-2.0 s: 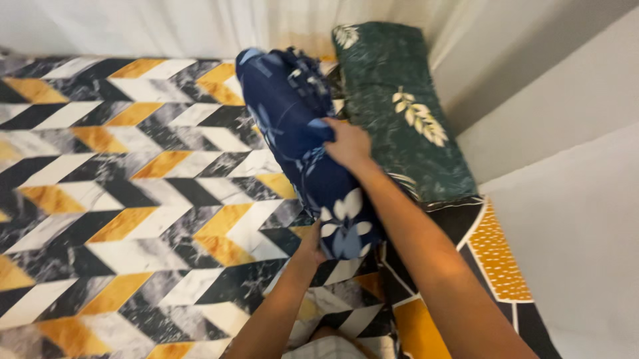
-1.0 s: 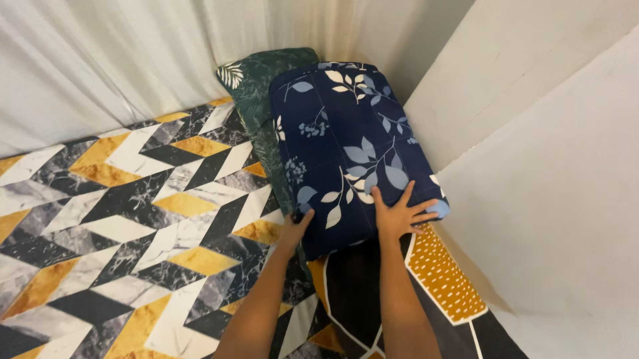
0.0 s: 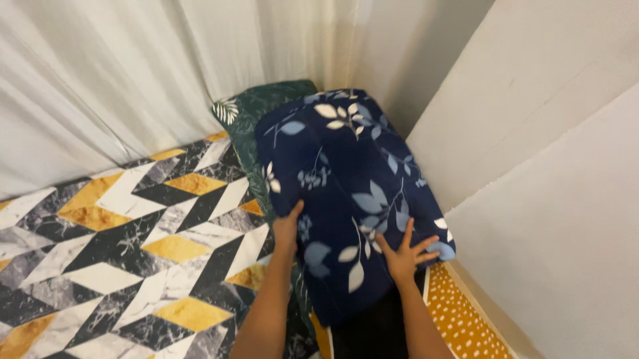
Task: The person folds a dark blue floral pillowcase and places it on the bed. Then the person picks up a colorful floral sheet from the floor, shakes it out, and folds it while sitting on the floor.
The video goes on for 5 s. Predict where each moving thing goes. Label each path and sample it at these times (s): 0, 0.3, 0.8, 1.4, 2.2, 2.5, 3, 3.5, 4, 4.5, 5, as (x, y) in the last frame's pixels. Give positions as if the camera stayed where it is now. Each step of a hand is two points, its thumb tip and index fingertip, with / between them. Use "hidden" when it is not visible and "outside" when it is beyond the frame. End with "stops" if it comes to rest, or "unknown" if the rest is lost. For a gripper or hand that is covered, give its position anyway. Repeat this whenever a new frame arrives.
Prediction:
folded dark blue floral cloth: (349, 199) (338, 201) (328, 207) (317, 214) (333, 214) (391, 240) stops
left hand: (301, 203)/(297, 207) (294, 214)/(285, 214) (269, 198)/(274, 201) (260, 212)/(256, 216) (361, 298)/(351, 244) outside/(346, 343) outside outside outside outside outside
right hand: (374, 238)/(410, 220) (368, 245)/(406, 225) (365, 250)/(401, 230) (353, 256)/(389, 235) (335, 222)/(361, 193) (341, 245)/(373, 219) outside outside outside outside outside

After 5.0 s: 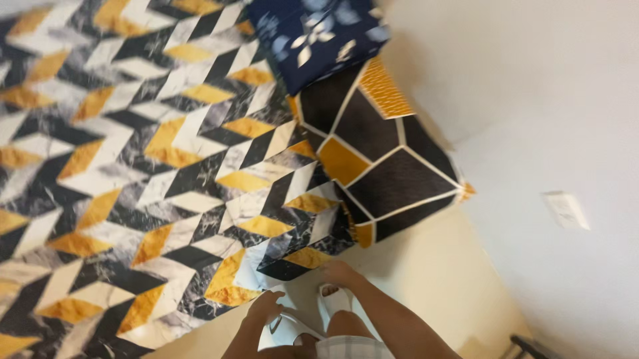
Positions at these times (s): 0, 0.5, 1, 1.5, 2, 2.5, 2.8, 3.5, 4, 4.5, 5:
left hand: (283, 307)/(286, 292) (374, 318)/(385, 305) outside outside outside outside outside outside outside outside outside
right hand: (319, 279)/(315, 275) (424, 341)/(424, 321) outside outside outside outside outside outside outside outside outside

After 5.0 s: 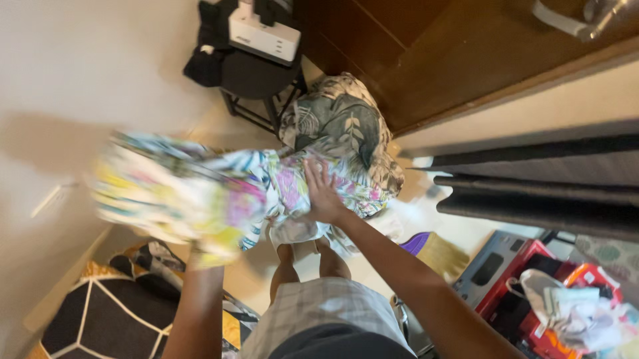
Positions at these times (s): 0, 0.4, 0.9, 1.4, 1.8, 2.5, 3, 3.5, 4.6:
colorful floral sheet: (235, 194) (95, 188) (184, 166) (161, 170) (163, 165) (215, 161) (245, 162) (172, 216) (156, 327)
left hand: (216, 186)/(215, 175) (66, 206)/(62, 188) (188, 193)/(155, 164) (181, 184)/(178, 175) (116, 197)/(142, 173) (197, 216)/(180, 218) (209, 196)/(203, 192) (69, 262)/(59, 279) (133, 300)/(83, 283)
right hand: (294, 222)/(309, 157) (287, 180)/(287, 172) (192, 164)/(166, 124) (187, 201)/(182, 144) (233, 206)/(263, 144) (246, 98)/(221, 101) (285, 100)/(256, 98) (263, 153)/(257, 116) (130, 303)/(98, 291)

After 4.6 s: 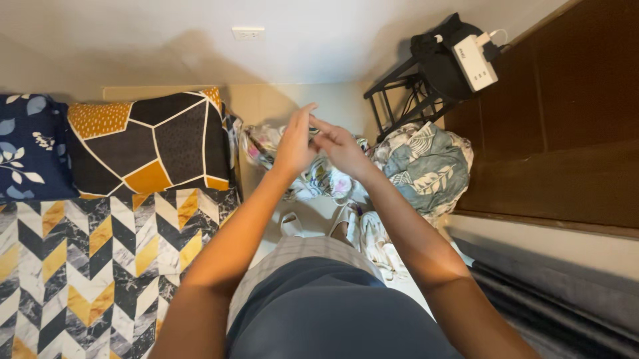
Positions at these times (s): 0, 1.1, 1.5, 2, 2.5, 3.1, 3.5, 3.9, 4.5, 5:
colorful floral sheet: (310, 170) (327, 125) (329, 127) (303, 146) (286, 153) (254, 169) (274, 169) (246, 153) (291, 180) (258, 151)
left hand: (317, 140)/(315, 102) (206, 97)/(207, 85) (222, 107)/(214, 93) (269, 113)/(255, 80) (281, 114)/(281, 102) (133, 130)/(120, 115) (255, 139)/(257, 121) (99, 132)/(71, 105) (314, 140)/(311, 121) (149, 79)/(157, 75)
right hand: (315, 140)/(303, 117) (458, 85)/(456, 82) (466, 90)/(465, 96) (361, 127)/(360, 119) (294, 153)/(303, 137) (325, 116)/(320, 103) (284, 139)/(283, 115) (367, 145)/(368, 138) (316, 126)/(317, 123) (335, 162)/(339, 158)

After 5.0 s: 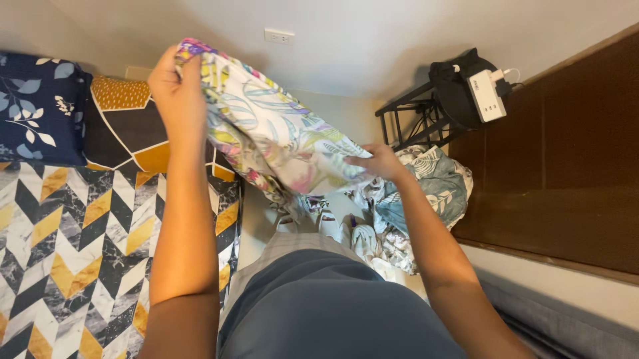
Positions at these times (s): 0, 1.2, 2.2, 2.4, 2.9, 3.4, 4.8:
colorful floral sheet: (280, 140) (302, 158) (271, 123) (289, 116) (303, 127) (280, 142) (294, 175)
left hand: (197, 55)/(204, 53) (295, 123)/(271, 75) (77, 25)/(64, 15) (114, 34)/(110, 37) (197, 74)/(151, 39) (346, 146)/(337, 136) (295, 140)/(298, 116)
right hand: (348, 163)/(351, 160) (357, 131)/(352, 124) (450, 128)/(443, 126) (504, 120)/(490, 117) (455, 113)/(436, 114) (381, 98)/(363, 100) (316, 159)/(305, 142)

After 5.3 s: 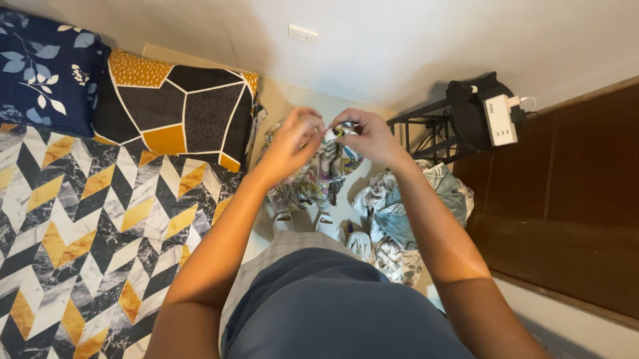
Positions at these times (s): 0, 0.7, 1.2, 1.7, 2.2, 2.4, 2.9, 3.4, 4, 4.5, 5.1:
colorful floral sheet: (315, 170) (323, 157) (378, 133) (394, 133) (338, 145) (331, 151) (339, 161) (353, 138) (350, 137) (353, 144) (357, 122)
left hand: (319, 141)/(321, 133) (329, 172)/(327, 164) (286, 217)/(282, 194) (249, 196)/(235, 192) (316, 147)/(319, 132) (323, 131)/(324, 122) (344, 157)/(341, 143) (286, 122)/(289, 108) (369, 166)/(358, 160) (361, 147)/(364, 150) (309, 136)/(298, 133)
right hand: (342, 140)/(336, 127) (354, 131)/(353, 117) (550, 23)/(559, 13) (635, 68)/(627, 53) (411, 116)/(423, 78) (392, 107)/(403, 75) (371, 137)/(364, 116) (412, 129)/(414, 114) (393, 126)/(394, 109) (403, 127)/(404, 110) (434, 108)/(435, 91)

